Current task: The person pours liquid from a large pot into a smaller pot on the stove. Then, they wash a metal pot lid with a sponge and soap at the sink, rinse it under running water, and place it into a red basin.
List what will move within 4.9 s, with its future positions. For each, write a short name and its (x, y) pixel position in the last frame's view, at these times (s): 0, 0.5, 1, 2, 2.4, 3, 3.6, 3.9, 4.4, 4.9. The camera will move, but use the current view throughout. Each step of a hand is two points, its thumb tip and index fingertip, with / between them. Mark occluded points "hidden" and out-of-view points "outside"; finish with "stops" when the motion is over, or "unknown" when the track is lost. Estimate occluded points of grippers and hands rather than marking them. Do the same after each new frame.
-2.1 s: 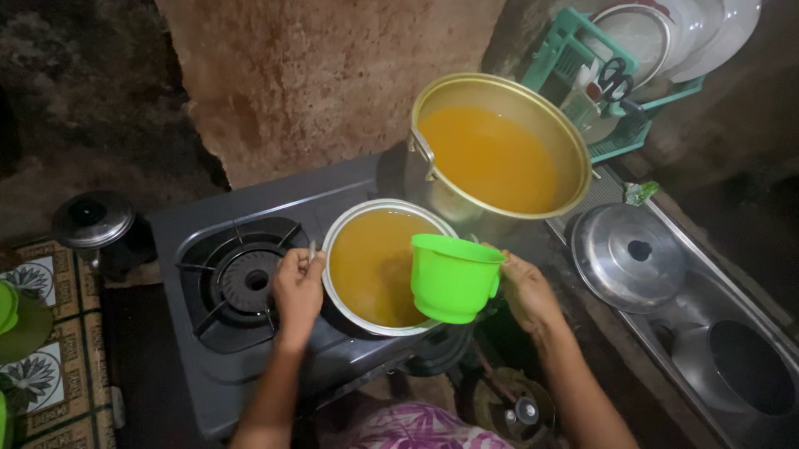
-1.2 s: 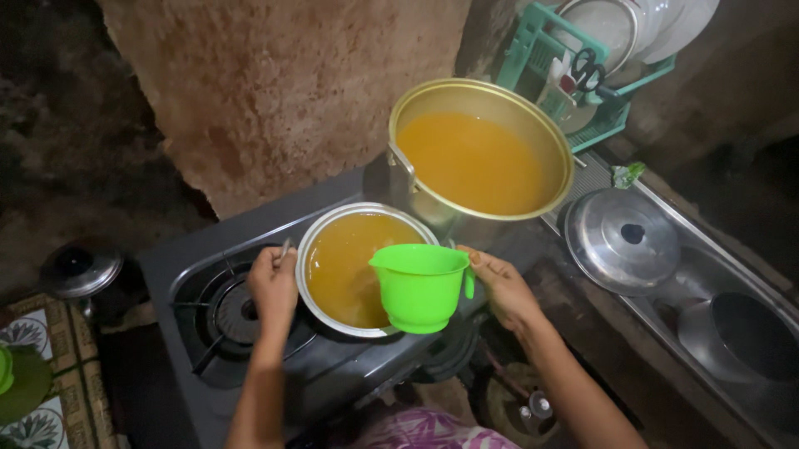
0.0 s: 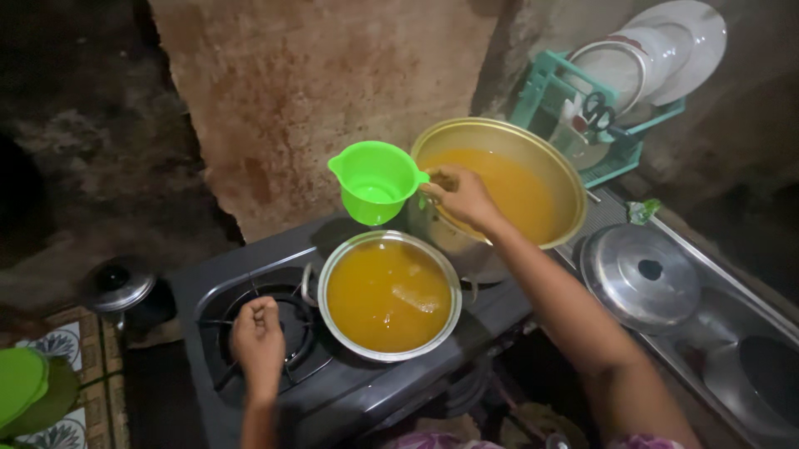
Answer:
green plastic measuring jug: (376, 182) (379, 199) (378, 204) hidden hidden hidden hidden hidden hidden hidden
large metal pot lid with black knob: (643, 276) (643, 276) (643, 276) (643, 276) (643, 276) (643, 276) (631, 290) (673, 297) (738, 364) (728, 345)
left hand: (270, 303)/(271, 303) (274, 308)/(275, 309) (277, 315)/(278, 315) (618, 388)/(618, 346) outside/(754, 417) (688, 342)/(681, 339) (637, 289)/(639, 285) (680, 295)/(680, 290) (791, 352)/(773, 331) (676, 310)/(677, 313)
right hand: (423, 186)/(420, 176) (427, 185)/(423, 171) (450, 182)/(445, 174) (684, 422)/(732, 394) outside outside outside outside (798, 391)/(766, 385) (771, 391)/(756, 391)

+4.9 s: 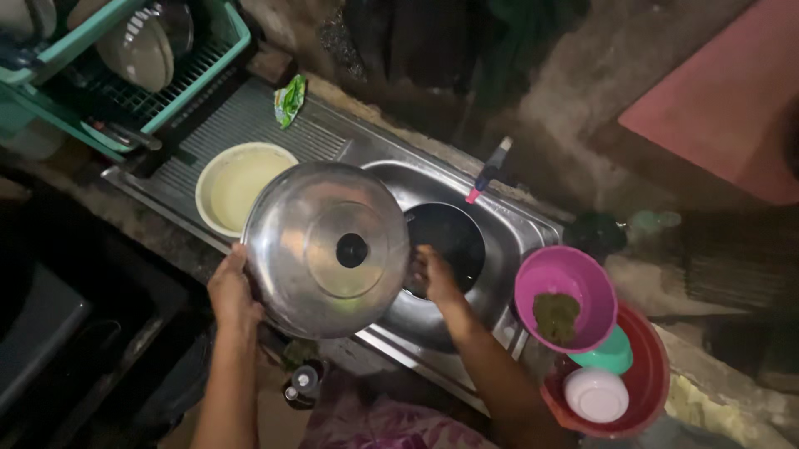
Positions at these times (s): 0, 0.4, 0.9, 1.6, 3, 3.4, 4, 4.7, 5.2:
large metal pot lid with black knob: (330, 249) (313, 238) (330, 230) (365, 213) (386, 238) (415, 265) (425, 280) (430, 283) (429, 271)
green dish soap bottle: (598, 233) (598, 233) (598, 233) (598, 233) (601, 217) (573, 197) (447, 171) (475, 183) (546, 195)
left hand: (237, 248)/(249, 248) (252, 222)/(262, 228) (276, 207)/(287, 225) (306, 204)/(315, 221) (315, 220)/(327, 223) (327, 238)/(340, 242) (339, 258)/(352, 262) (345, 258)/(361, 259) (343, 246)/(363, 245)
right hand: (428, 247)/(419, 251) (408, 242)/(408, 238) (328, 170)/(332, 146) (475, 268)/(474, 263) (620, 217)/(588, 215) (565, 221)/(552, 204) (435, 220)/(472, 145) (492, 179)/(482, 168) (573, 184)/(531, 177)

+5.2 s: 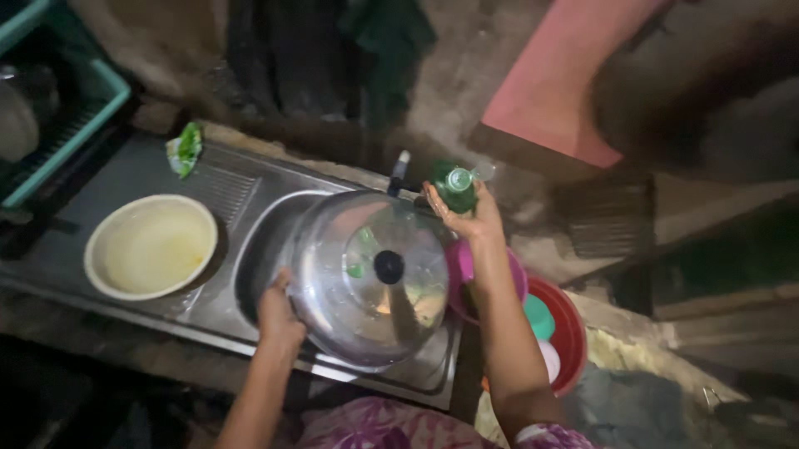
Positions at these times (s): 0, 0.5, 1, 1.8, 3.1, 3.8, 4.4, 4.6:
large metal pot lid with black knob: (371, 277) (364, 269) (383, 267) (391, 261) (370, 255) (365, 251) (362, 243) (360, 238)
green dish soap bottle: (454, 188) (507, 204) (515, 208) (504, 215) stops
olive green scouring sponge: (490, 291) (490, 291) (490, 291) (484, 295) (328, 209) (348, 200) (354, 212) (308, 261)
left hand: (284, 270)/(304, 266) (280, 263)/(297, 258) (303, 257)/(318, 253) (313, 251)/(329, 248) (282, 249)/(298, 254) (284, 249)/(298, 243) (280, 242)/(296, 235) (289, 241)/(306, 239)
right hand: (474, 178)/(441, 179) (515, 199)/(499, 195) (516, 202)/(496, 201) (461, 286)/(465, 288) (324, 203)/(327, 186) (338, 197)/(338, 181) (337, 206)/(357, 183) (301, 255)/(306, 236)

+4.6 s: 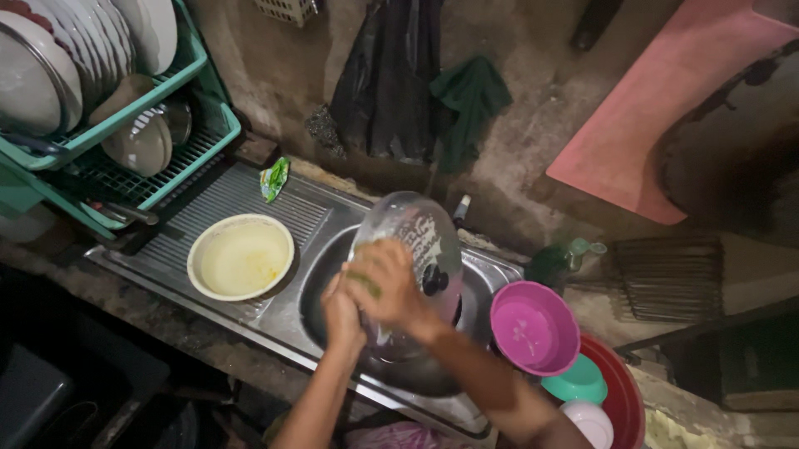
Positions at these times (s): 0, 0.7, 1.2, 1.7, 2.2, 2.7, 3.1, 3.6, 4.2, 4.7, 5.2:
large metal pot lid with black knob: (409, 272) (400, 288) (404, 285) (390, 291) (399, 285) (410, 289) (426, 267) (408, 275) (407, 279) (398, 289) (409, 272)
olive green scouring sponge: (366, 281) (437, 213) (444, 217) (418, 236) (476, 241) (448, 221) (397, 269) (429, 235) (466, 209) (429, 226) (466, 216)
left hand: (345, 268)/(360, 268) (361, 281)/(359, 308) (359, 283)/(360, 308) (356, 280)/(354, 304) (319, 289)/(333, 293) (384, 279)/(384, 281) (375, 264)/(380, 269) (371, 267)/(366, 293) (363, 268)/(364, 293) (371, 266)/(371, 294) (365, 270)/(363, 296)
right hand: (356, 281)/(362, 263) (419, 204)/(419, 200) (427, 203)/(424, 200) (398, 235)/(404, 222) (476, 218)/(470, 209) (427, 229)/(435, 202) (380, 270)/(385, 257) (413, 233)/(418, 228) (477, 198)/(477, 173) (407, 236)/(426, 200) (453, 196)/(460, 188)

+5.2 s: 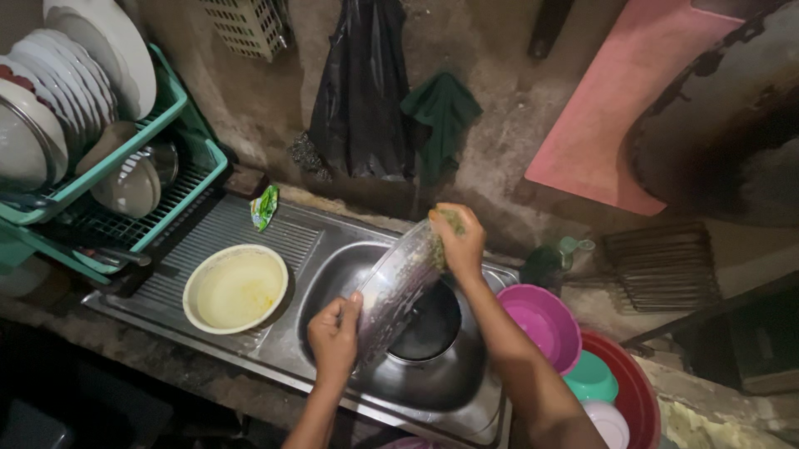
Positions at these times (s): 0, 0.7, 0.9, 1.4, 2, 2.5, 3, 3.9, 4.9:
large metal pot lid with black knob: (399, 294) (397, 297) (384, 307) (380, 290) (394, 311) (392, 291) (387, 300) (387, 320) (388, 303)
olive green scouring sponge: (446, 233) (447, 241) (393, 272) (459, 262) (392, 265) (432, 221) (417, 234) (400, 225) (417, 224)
left hand: (356, 298)/(357, 324) (350, 303)/(346, 330) (349, 302)/(348, 328) (302, 306)/(309, 324) (366, 303)/(369, 311) (348, 296)/(347, 317) (341, 300)/(339, 323) (349, 307)/(371, 316) (310, 292)/(335, 290)
right hand: (432, 215)/(438, 206) (438, 218)/(440, 209) (382, 277)/(388, 257) (464, 231)/(453, 226) (376, 280)/(375, 250) (411, 217)/(412, 199) (404, 239)/(405, 219) (399, 198)/(400, 193) (415, 225)/(424, 201)

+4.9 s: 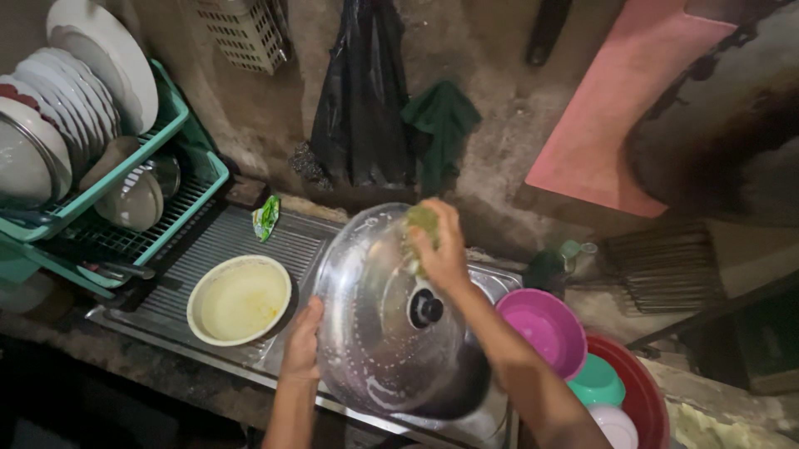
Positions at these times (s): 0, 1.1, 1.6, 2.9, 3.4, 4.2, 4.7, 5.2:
large metal pot lid with black knob: (392, 309) (363, 287) (370, 290) (384, 309) (403, 300) (417, 293) (416, 289) (418, 295)
olive green scouring sponge: (421, 229) (429, 284) (421, 259) (478, 247) (401, 364) (371, 247) (347, 279) (334, 291)
left hand: (314, 299)/(338, 297) (295, 288)/(323, 281) (312, 295)/(341, 297) (278, 301)/(296, 302) (320, 317)/(323, 284) (333, 311)/(327, 286) (329, 311)/(322, 287) (325, 312)/(327, 289)
right hand: (418, 231)/(427, 206) (437, 265)/(432, 257) (403, 253)/(416, 241) (469, 248)/(452, 231) (416, 379)/(379, 364) (369, 251)/(375, 242) (353, 289)/(337, 275) (353, 302)/(332, 283)

